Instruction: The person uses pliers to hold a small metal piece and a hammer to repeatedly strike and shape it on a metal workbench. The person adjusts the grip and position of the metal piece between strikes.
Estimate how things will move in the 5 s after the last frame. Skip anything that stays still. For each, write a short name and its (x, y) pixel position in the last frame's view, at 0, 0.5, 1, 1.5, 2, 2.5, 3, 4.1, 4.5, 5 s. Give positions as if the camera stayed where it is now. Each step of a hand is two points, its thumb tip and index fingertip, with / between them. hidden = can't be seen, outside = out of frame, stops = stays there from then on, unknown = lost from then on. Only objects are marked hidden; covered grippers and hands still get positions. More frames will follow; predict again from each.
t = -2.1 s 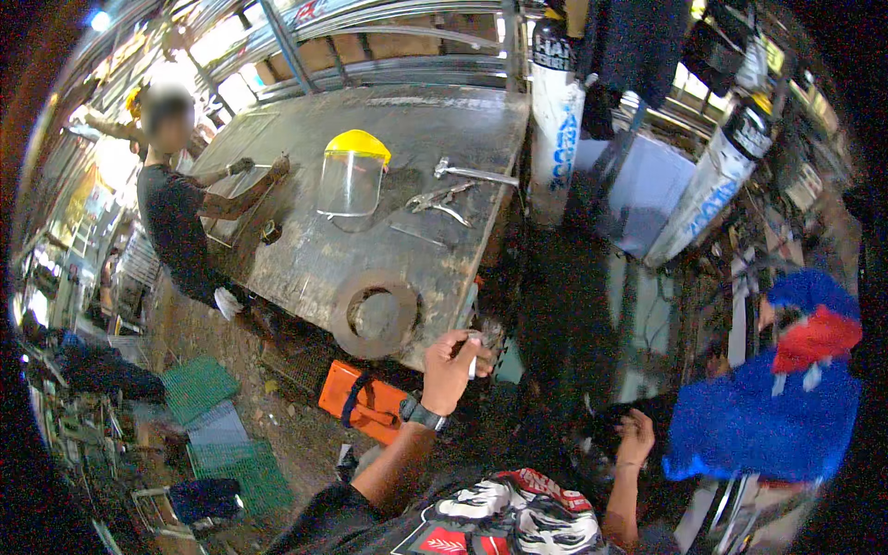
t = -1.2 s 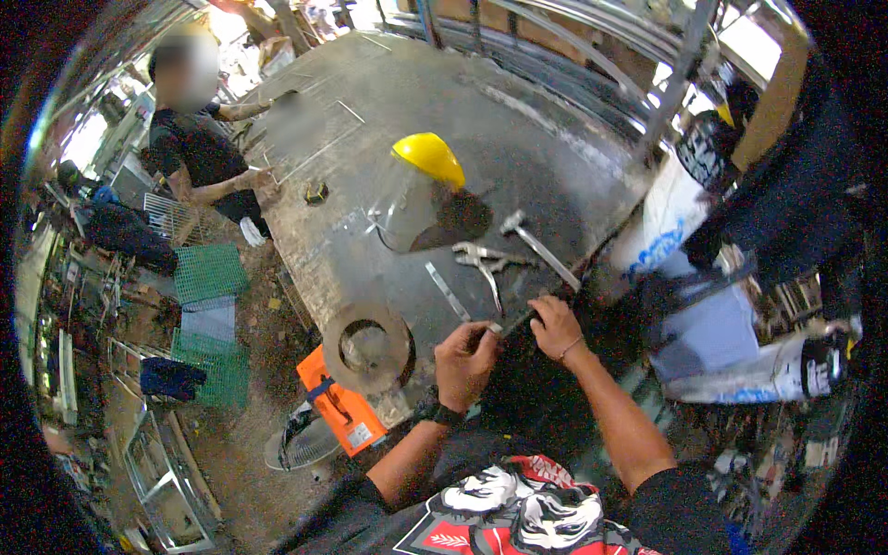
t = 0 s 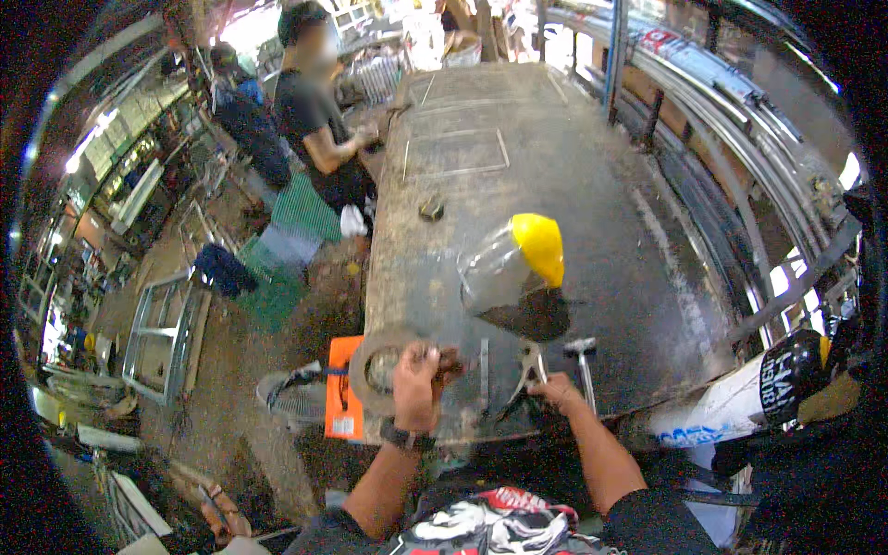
metal locking pliers: (531, 375) (600, 401) (579, 457) (533, 462) (499, 471) (515, 456) (512, 453) (506, 454) (521, 427) (496, 393)
small bent metal strip: (441, 358) (488, 356) (515, 376) (501, 391) (502, 402) (515, 402) (511, 400) (516, 404) (530, 371) (513, 328)
left hand: (434, 353)/(435, 349) (471, 354)/(465, 343) (492, 362)/(499, 344) (489, 365)/(503, 350) (496, 380)/(515, 370) (497, 392)/(509, 372) (498, 413)/(510, 388) (493, 419)/(508, 394) (509, 462)/(506, 406) (507, 411)/(516, 386)
right hand: (530, 393)/(535, 388) (591, 424)/(591, 394) (543, 481)/(566, 421) (516, 475)/(531, 433) (493, 479)/(506, 447) (500, 484)/(509, 470) (497, 484)/(500, 478) (489, 475)/(495, 469) (508, 435)/(524, 412) (491, 430)/(532, 379)

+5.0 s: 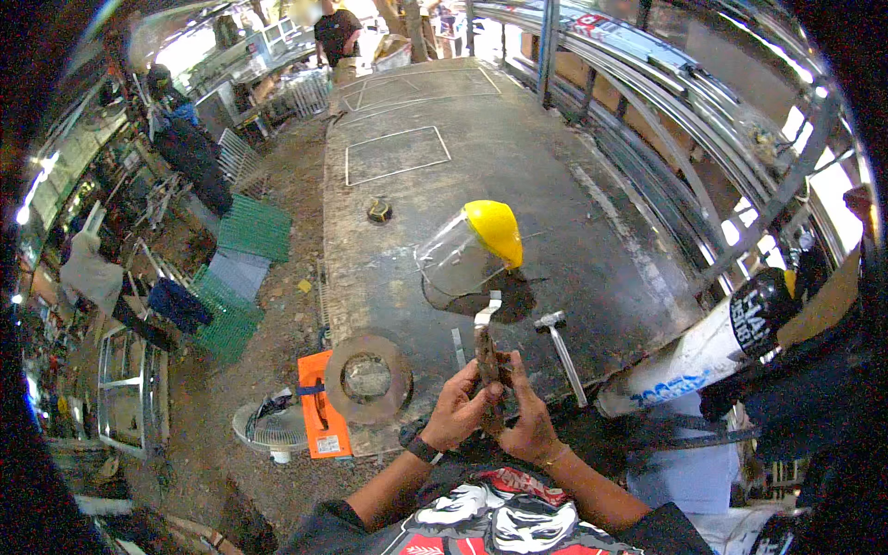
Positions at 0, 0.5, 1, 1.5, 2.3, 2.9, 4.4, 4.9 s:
metal locking pliers: (488, 372) (445, 362) (433, 378) (433, 383) (431, 390) stops
steel ball-peen hammer: (563, 354) (556, 348) (569, 333) (511, 325) (486, 324) (488, 335) (531, 343) (537, 347)
small bent metal strip: (488, 308) (462, 315) (451, 334) (456, 344) (456, 355) (464, 365) (454, 358) (432, 351)
left hand: (500, 390)/(503, 364) (472, 363)/(475, 370) (468, 374)/(465, 384) (461, 382)/(459, 392) (458, 396)/(455, 401) (465, 397)/(462, 404) (473, 396)/(468, 404) (468, 400)/(465, 402)
right hand: (486, 413)/(517, 354) (554, 380)/(567, 357) (568, 351)/(568, 348) (556, 356)/(541, 309) (543, 356)/(517, 309) (540, 360)/(513, 319) (559, 363)/(555, 344) (452, 366)/(435, 343)

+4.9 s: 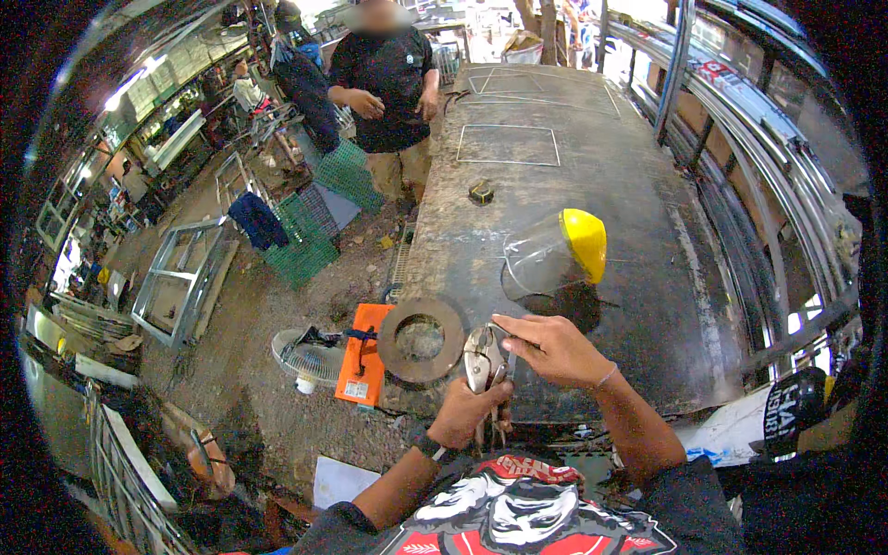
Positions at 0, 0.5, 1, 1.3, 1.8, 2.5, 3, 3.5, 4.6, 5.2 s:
metal locking pliers: (484, 366) (446, 380) (441, 348) (430, 344) (412, 331) (431, 354) (444, 379) (450, 383) (449, 379) (435, 370)
small bent metal strip: (495, 327) (522, 346) (506, 381) (516, 384) (494, 389) (525, 312) (490, 310) (473, 347) (458, 342) (461, 336)
left hand: (510, 384)/(506, 385) (466, 391)/(468, 382) (443, 339)/(453, 326) (440, 339)/(441, 322) (435, 337)/(439, 314) (450, 381)/(456, 366) (465, 415)/(477, 398) (470, 418)/(487, 403) (471, 411)/(483, 399) (460, 391)/(465, 387)
right hand: (509, 346)/(501, 320) (516, 358)/(513, 355) (482, 402)/(497, 387) (483, 389)/(489, 378) (474, 386)/(466, 388) (524, 335)/(523, 303) (493, 336)/(491, 292) (486, 362)/(470, 323) (470, 357)/(457, 325) (485, 352)/(478, 316)

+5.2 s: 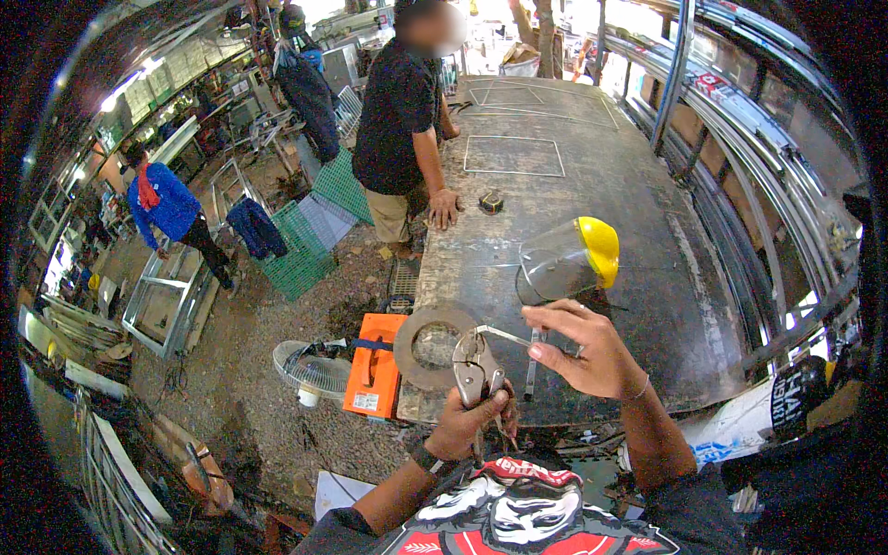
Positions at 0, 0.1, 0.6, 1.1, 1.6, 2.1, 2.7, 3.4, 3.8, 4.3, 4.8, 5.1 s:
metal locking pliers: (476, 373) (475, 373) (473, 372) (462, 374) (472, 372) (462, 375) (467, 377) (460, 368) (477, 362) (528, 373) (550, 392) (548, 392)
steel ball-peen hammer: (601, 373) (601, 373) (601, 373) (596, 370) (588, 269) (558, 247) (572, 249) (583, 297) (600, 370) stops
small bent metal strip: (506, 336) (506, 334) (508, 337) (498, 340) (512, 345) (499, 343) (503, 348) (491, 337) (502, 333) (536, 349) (559, 368) (568, 380)
left hand: (503, 392)/(507, 388) (504, 392)/(505, 389) (500, 392)/(500, 390) (487, 388)/(484, 395) (495, 387)/(489, 396) (484, 388)/(478, 397) (490, 395)/(488, 396) (483, 386)/(484, 389) (498, 375)/(500, 385) (541, 371)/(545, 381) (566, 409)/(556, 399) (552, 407)/(544, 400)
right hand: (536, 349)/(528, 314) (535, 353)/(527, 326) (594, 311)/(585, 294) (596, 389)/(611, 372) (603, 313)/(596, 266) (578, 305)/(567, 245) (599, 295)/(589, 240) (598, 324)/(604, 298) (607, 387)/(614, 370) (542, 414)/(536, 400) (560, 420)/(558, 417) (564, 426)/(565, 422)

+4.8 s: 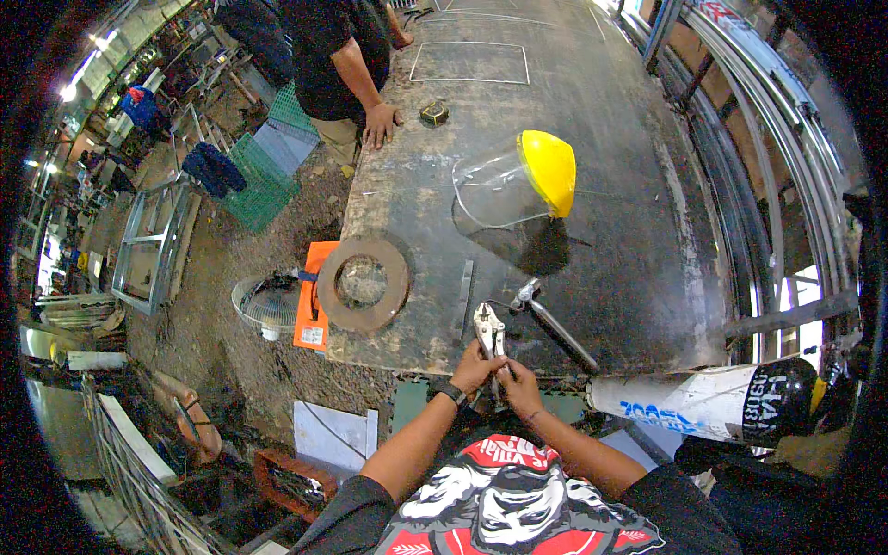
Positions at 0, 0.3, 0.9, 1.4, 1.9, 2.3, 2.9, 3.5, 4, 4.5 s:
metal locking pliers: (490, 334) (487, 334) (419, 335) (419, 320) stops
small bent metal strip: (502, 307) (511, 322) (505, 320) (499, 357) (490, 362) stops
left hand: (506, 356)/(497, 342) (490, 352)/(484, 342) (420, 350)/(411, 339) (442, 356)/(436, 338) (488, 381)/(477, 374) (488, 382)/(478, 378) stops
right hand: (497, 368)/(498, 362) (500, 377)/(506, 369) (520, 336)/(522, 325) (525, 359)/(514, 352) (515, 351)/(501, 348) (509, 348)/(499, 346) (506, 344)/(493, 344) (498, 347)/(491, 336) stops

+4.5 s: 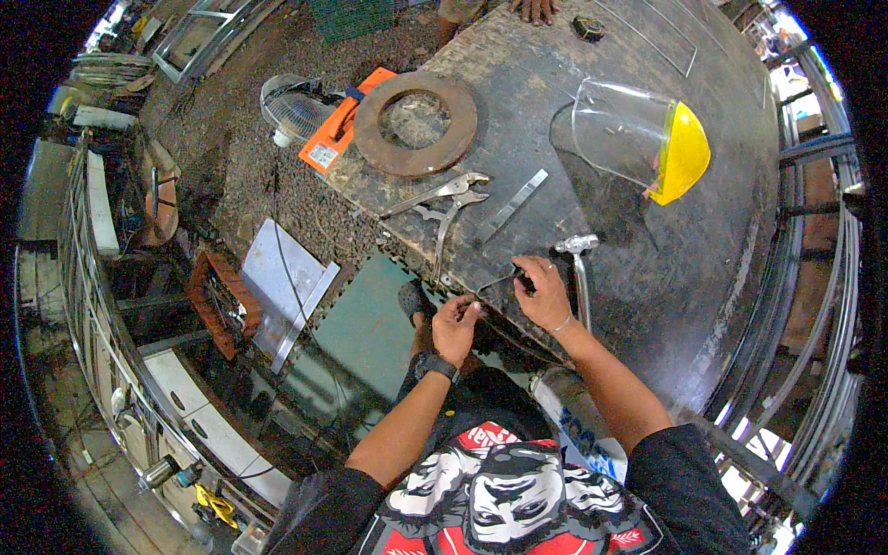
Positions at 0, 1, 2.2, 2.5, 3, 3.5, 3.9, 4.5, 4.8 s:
small bent metal strip: (495, 282) (495, 286) (498, 282) (498, 283) (497, 286) (494, 285) (488, 286) (468, 237) (439, 192)
left hand: (476, 305)/(474, 300) (477, 304)/(473, 303) (480, 301)/(478, 297) (482, 298)/(481, 298) (478, 298)/(479, 298) (476, 297)/(479, 299) (470, 297)/(471, 301) (454, 223)/(460, 212) (421, 190)/(423, 177)
right hand: (517, 283)/(516, 260) (515, 286)/(515, 262) (515, 283)/(517, 258) (517, 278)/(516, 256) (516, 282)/(517, 261) (520, 281)/(518, 258) (507, 275)/(517, 266) (466, 215)/(464, 203) (454, 188)/(453, 170)

